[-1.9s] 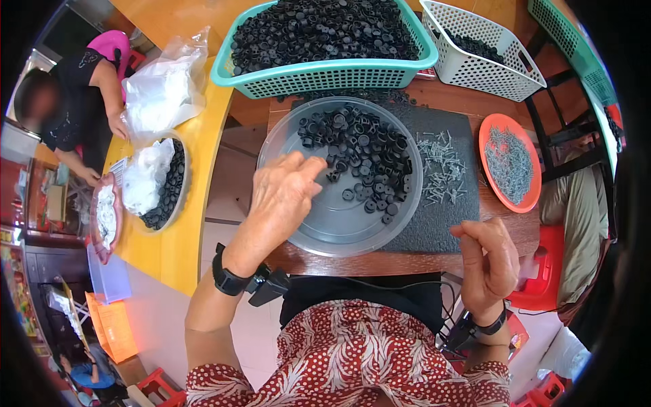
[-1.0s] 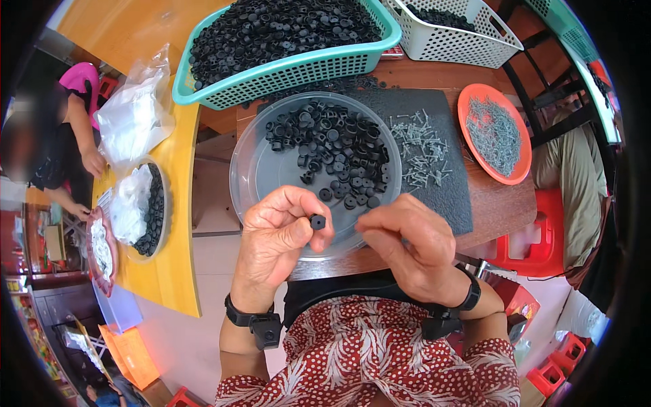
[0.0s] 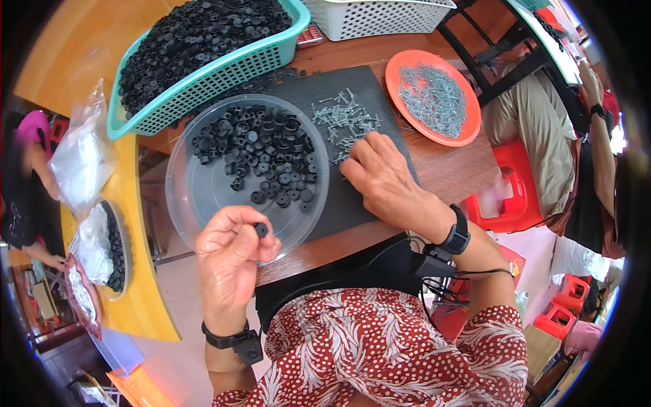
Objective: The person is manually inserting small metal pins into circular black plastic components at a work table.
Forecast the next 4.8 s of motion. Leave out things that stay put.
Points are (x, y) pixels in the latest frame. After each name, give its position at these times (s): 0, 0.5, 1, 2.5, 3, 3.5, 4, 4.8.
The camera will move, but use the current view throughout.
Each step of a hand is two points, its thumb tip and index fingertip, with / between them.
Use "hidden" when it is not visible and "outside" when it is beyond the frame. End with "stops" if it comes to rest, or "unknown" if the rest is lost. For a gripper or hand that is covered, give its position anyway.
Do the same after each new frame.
small black plastic wheel: (261, 230) (277, 227) (279, 225) (199, 225) (210, 221) (208, 218) (226, 228) (247, 227)
small metal pin: hidden (288, 220) hidden (205, 222) (217, 215) (217, 215) (236, 226) (253, 221)
round black plastic housing: hidden hidden hidden (235, 197) (231, 224) (249, 209) (248, 217) (260, 214)
left hand: (247, 225)/(257, 218) (260, 223)/(273, 213) (274, 228)/(274, 217) (199, 227)/(196, 217) (218, 223)/(205, 213) (211, 222)/(202, 211) (226, 236)/(219, 217) (259, 231)/(236, 219)
right hand: (363, 180)/(357, 177) (307, 224)/(301, 208) (295, 223)/(290, 208) (251, 203)/(246, 190) (247, 235)/(237, 218) (263, 223)/(252, 201) (257, 229)/(248, 208) (272, 218)/(259, 197)

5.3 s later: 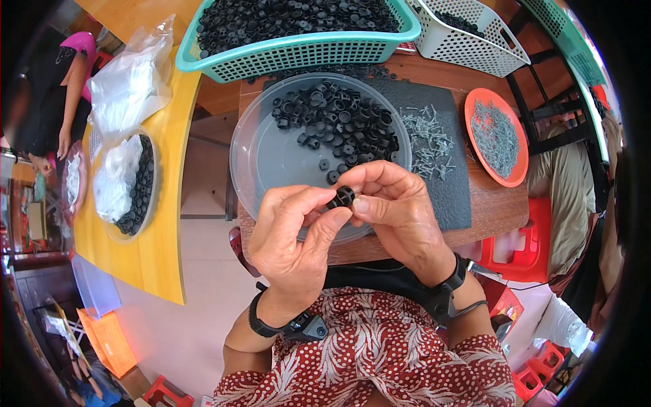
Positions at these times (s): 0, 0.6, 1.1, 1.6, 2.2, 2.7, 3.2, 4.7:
small black plastic wheel: (335, 202) (335, 205) (336, 205) (336, 204) (337, 206) (335, 211) (335, 209) (346, 210)
round black plastic housing: (345, 196) (345, 197) (346, 197) (347, 197) (347, 199) (344, 199) (342, 200) (351, 210)
left hand: (344, 209)/(329, 192) (343, 211)/(329, 195) (346, 212)/(332, 198) (346, 211)/(333, 197) (347, 213)/(331, 195) (345, 218)/(324, 192) (347, 218)/(324, 190) (362, 226)/(344, 202)
right hand: (353, 202)/(347, 176) (353, 200)/(347, 177) (355, 200)/(349, 178) (356, 202)/(350, 177) (356, 204)/(351, 182) (354, 201)/(347, 183) (352, 203)/(346, 184) (356, 212)/(358, 201)

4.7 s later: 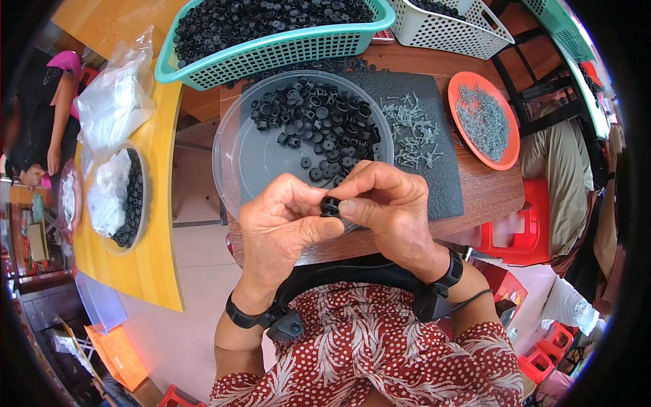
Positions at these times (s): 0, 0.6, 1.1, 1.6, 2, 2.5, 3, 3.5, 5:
left hand: (344, 222)/(324, 198) (349, 221)/(327, 200) (351, 225)/(322, 208) (318, 208)/(299, 172) (273, 174)/(265, 153) (284, 159)/(292, 141) (298, 175)/(306, 160) (310, 204)/(311, 186) (306, 207)/(300, 194)
right hand: (338, 208)/(338, 197) (341, 208)/(343, 196) (347, 211)/(348, 202) (401, 98)/(401, 87) outside (429, 225)/(422, 217) (423, 320)/(413, 311) (413, 299)/(403, 291) (411, 177)/(412, 174)

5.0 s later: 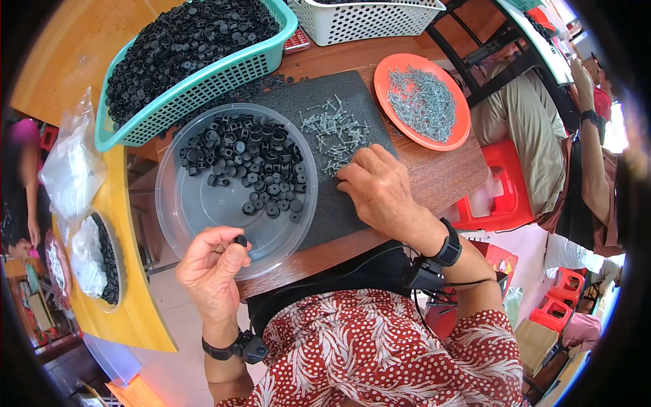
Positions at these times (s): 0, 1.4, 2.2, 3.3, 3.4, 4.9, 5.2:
small black plastic wheel: (240, 241) (243, 247) (256, 248) (255, 251) (255, 250) (253, 250) (212, 241)
small metal pin: hidden hidden (269, 246) (263, 251) (262, 250) hidden (221, 237)
left hand: (240, 244)/(234, 232) (235, 247)/(238, 235) (244, 254)/(252, 235) (256, 258)/(249, 239) (257, 258)/(249, 239) (252, 256)/(247, 240) (209, 246)/(206, 235)
right hand: (349, 184)/(348, 181) (354, 179)/(345, 171) (288, 245)/(285, 234) (278, 250)/(274, 243) (277, 249)/(273, 243) (274, 247)/(268, 238) (279, 190)/(258, 182)

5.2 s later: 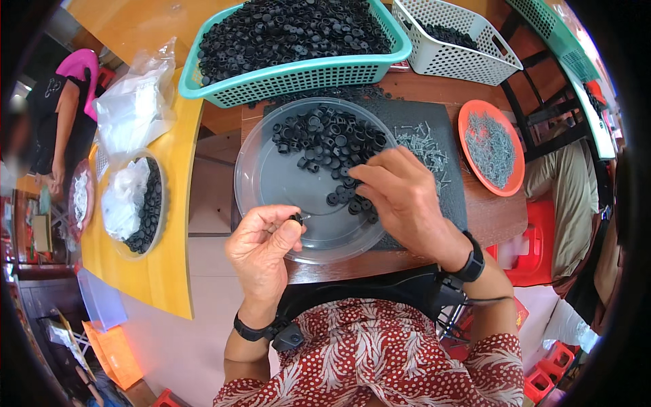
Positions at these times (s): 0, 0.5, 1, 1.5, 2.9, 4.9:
small black plastic wheel: (296, 219) (288, 215) (301, 218) (315, 231) (331, 233) (330, 239)
small metal pin: (306, 217) (297, 213) (311, 217) (325, 230) (338, 228) hidden
round black plastic housing: hidden hidden (318, 205) (333, 223) (340, 225) (338, 227)
left hand: (295, 222)/(288, 211) (286, 219)/(281, 208) (298, 223)/(292, 209) (312, 237)/(307, 221) (338, 237)/(323, 226) (340, 244)/(322, 233)
right hand: (370, 189)/(359, 176) (324, 182)/(321, 173) (323, 219)/(330, 205) (337, 233)/(333, 216) (349, 230)/(341, 207) (348, 231)/(340, 211)

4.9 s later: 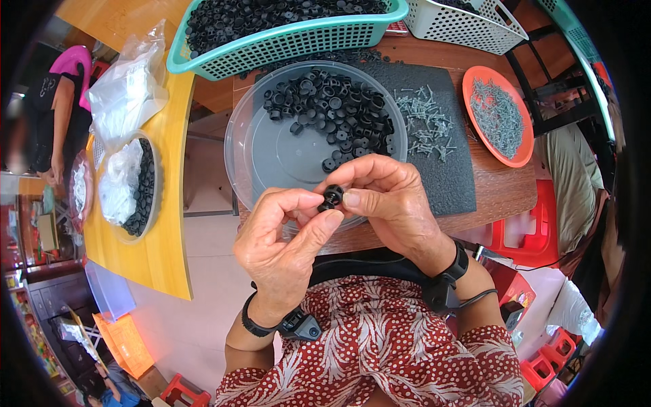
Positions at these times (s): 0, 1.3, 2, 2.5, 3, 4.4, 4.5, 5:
small black plastic wheel: (324, 207) (332, 201) (334, 199) (335, 200) (338, 200) hidden hidden hidden
left hand: (336, 212)/(315, 200) (341, 210)/(321, 189) (347, 211)/(326, 185) (346, 214)/(327, 185) (350, 212)/(334, 184) (280, 161)/(267, 134) (280, 159)/(274, 140) (301, 141)/(291, 125)
right hand: (345, 199)/(335, 176) (349, 197)/(340, 179) (350, 197)/(347, 183) (351, 200)/(347, 187) (349, 200)/(351, 188) (481, 1)/outside outside (457, 104)/(457, 91)

